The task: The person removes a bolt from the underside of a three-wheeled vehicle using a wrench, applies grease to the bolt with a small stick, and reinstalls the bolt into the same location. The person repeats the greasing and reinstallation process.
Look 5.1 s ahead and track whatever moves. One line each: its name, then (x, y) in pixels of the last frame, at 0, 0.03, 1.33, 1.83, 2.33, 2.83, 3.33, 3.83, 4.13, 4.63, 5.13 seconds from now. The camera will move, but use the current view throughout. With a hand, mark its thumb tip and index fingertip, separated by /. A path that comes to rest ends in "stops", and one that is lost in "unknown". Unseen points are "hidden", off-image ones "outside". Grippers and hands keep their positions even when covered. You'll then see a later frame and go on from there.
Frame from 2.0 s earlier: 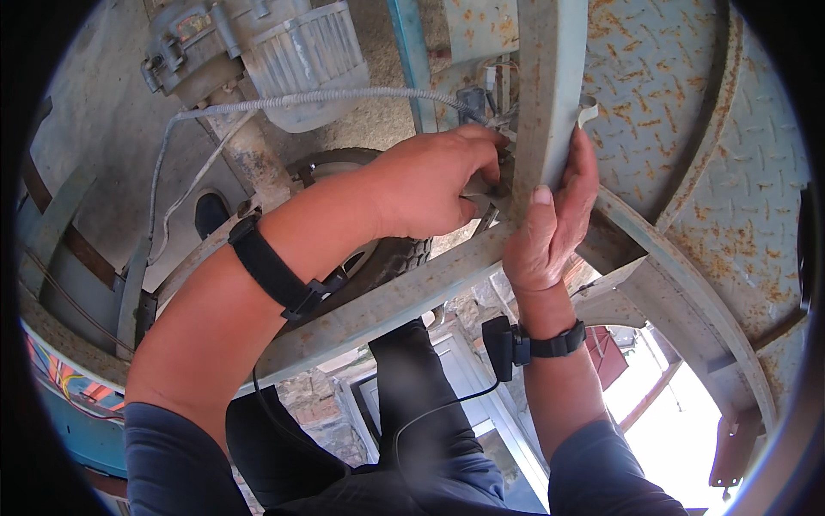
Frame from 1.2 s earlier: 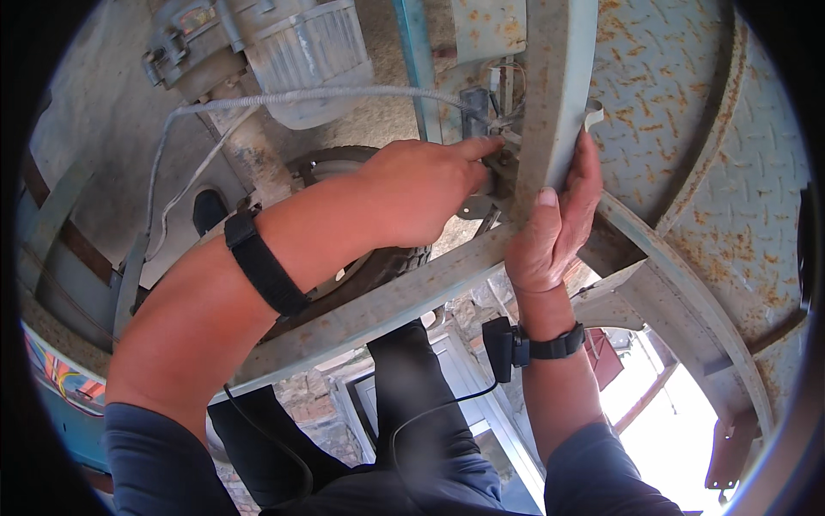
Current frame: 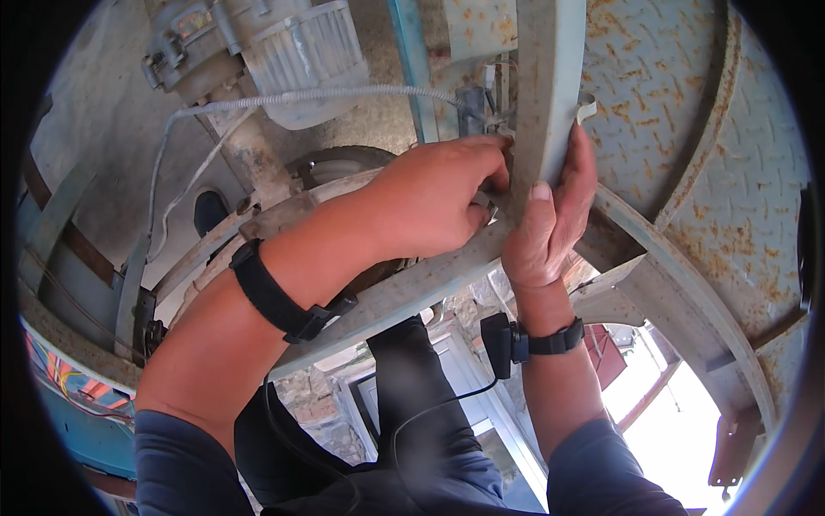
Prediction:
left hand: (482, 211)/(495, 185) (480, 205)/(494, 177) (482, 191)/(484, 167) (496, 147)/(495, 121) (505, 152)/(504, 122) (501, 157)/(497, 117) (497, 156)/(498, 116) (499, 160)/(502, 120) (490, 153)/(499, 114) (497, 159)/(497, 116) (503, 160)/(500, 117)

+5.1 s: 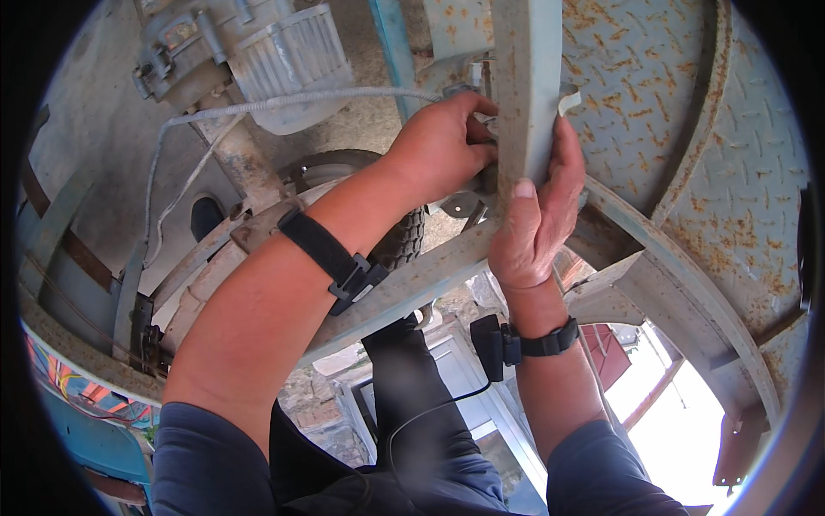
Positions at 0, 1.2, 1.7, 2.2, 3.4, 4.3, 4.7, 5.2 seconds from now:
right hand: (521, 183)/(563, 120) (470, 173)/(534, 107) (440, 150)/(489, 99) (412, 138)/(462, 91) (395, 143)/(438, 91) (402, 146)/(460, 87) (400, 147)/(457, 86) (406, 154)/(438, 100)

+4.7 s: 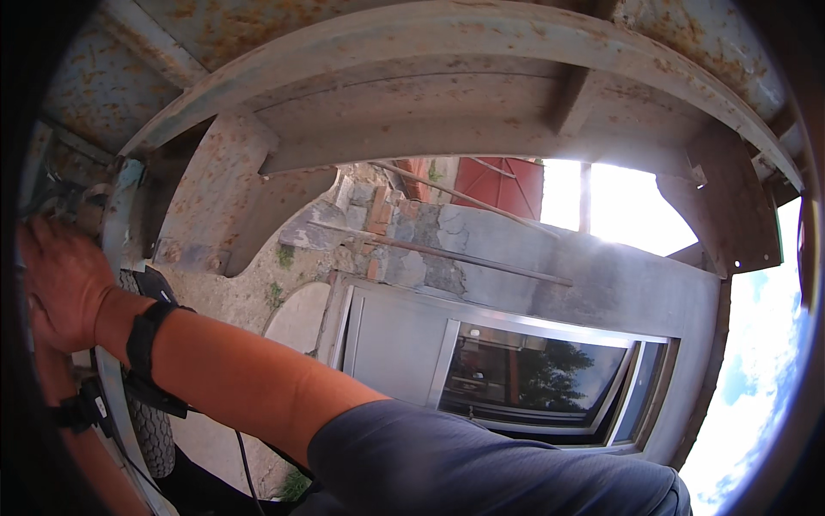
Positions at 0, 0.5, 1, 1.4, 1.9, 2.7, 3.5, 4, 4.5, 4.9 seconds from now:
right hand: (48, 304)/(35, 227) (48, 308)/(36, 251) (47, 303)/(35, 228) stops

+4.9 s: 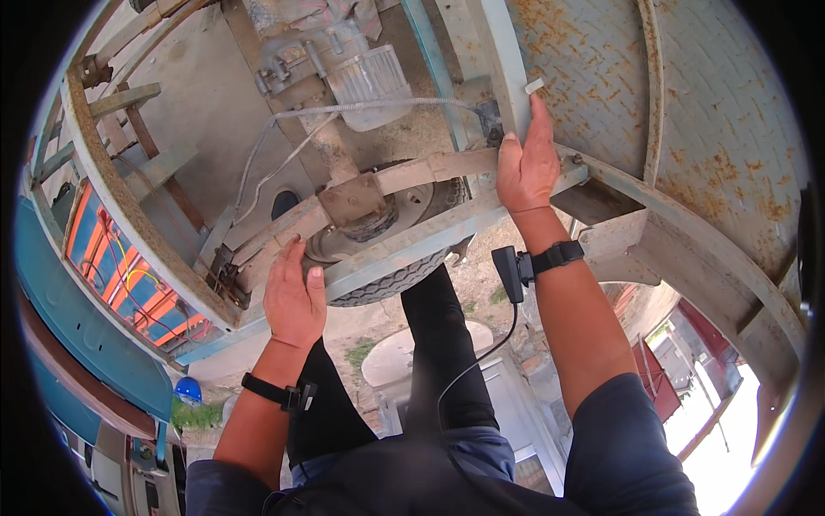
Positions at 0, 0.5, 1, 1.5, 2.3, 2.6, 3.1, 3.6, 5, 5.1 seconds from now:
left hand: (317, 269)/(301, 242) (319, 262)/(292, 234) (341, 294)/(336, 262) (312, 370)/(292, 344) (318, 432)/(325, 406) (310, 481)/(332, 462) (152, 485)/(137, 482) (144, 459)/(129, 454) (178, 455)/(181, 450) (161, 451)/(163, 445)
right hand: (508, 137)/(538, 96) (525, 131)/(547, 96) (437, 223)/(435, 168) (297, 351)/(257, 308) (310, 499)/(276, 470) (315, 486)/(293, 469) (302, 356)/(320, 302) (147, 442)/(149, 397) (124, 403)/(129, 395) (125, 403)/(128, 395)

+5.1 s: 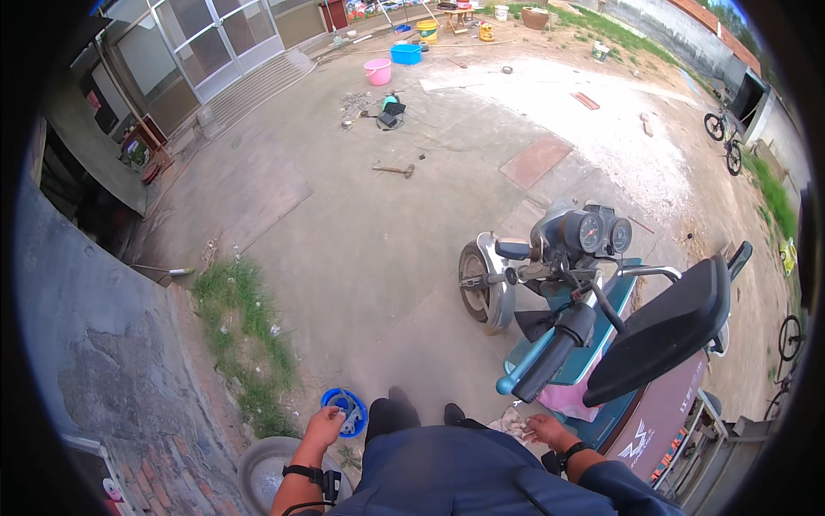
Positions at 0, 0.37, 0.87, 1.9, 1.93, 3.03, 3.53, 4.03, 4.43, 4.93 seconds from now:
large open-end steel wrench: (577, 207) (577, 207) (577, 207) (577, 207) (577, 207) (577, 207) (567, 215) (563, 212) (579, 174) (568, 135)
left hand: (345, 413)/(338, 408) (338, 301)/(335, 298) (336, 228)/(335, 231) (442, 103)/(441, 106) (448, 102)/(447, 105) (498, 112)/(494, 112) (505, 121)/(499, 121) (514, 122)/(508, 121) (550, 128)/(559, 132) (568, 129)/(572, 136)
right hand: (528, 421)/(525, 423) (498, 393)/(495, 398) (465, 314)/(462, 320) (511, 197)/(508, 206) (512, 198)/(509, 208) (569, 210)/(575, 217) (563, 219)/(565, 224) (559, 215)/(558, 216) (580, 174)/(577, 177) (572, 131)/(568, 136)

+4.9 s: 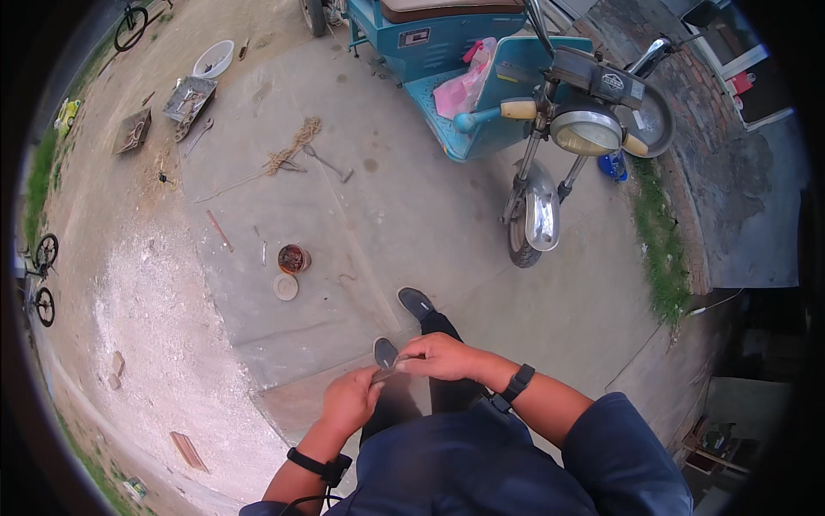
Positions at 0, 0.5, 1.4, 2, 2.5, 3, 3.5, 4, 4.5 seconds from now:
large open-end steel wrench: (387, 373) (381, 361) (602, 238) (630, 148) (610, 86) (583, 38) (549, 13) outside outside
left hand: (380, 386)/(375, 368) (392, 384)/(379, 372) (612, 242)/(602, 240) (638, 151)/(631, 153) (618, 88)/(613, 91) (591, 38)/(585, 40) (559, 11)/(553, 14) outside outside
right hand: (400, 367)/(401, 364) (597, 360)/(589, 361) (679, 312)/(673, 313) (685, 244)/(681, 248) (665, 125)/(661, 130) (643, 83)/(641, 88) (594, 10)/(592, 13) outside outside

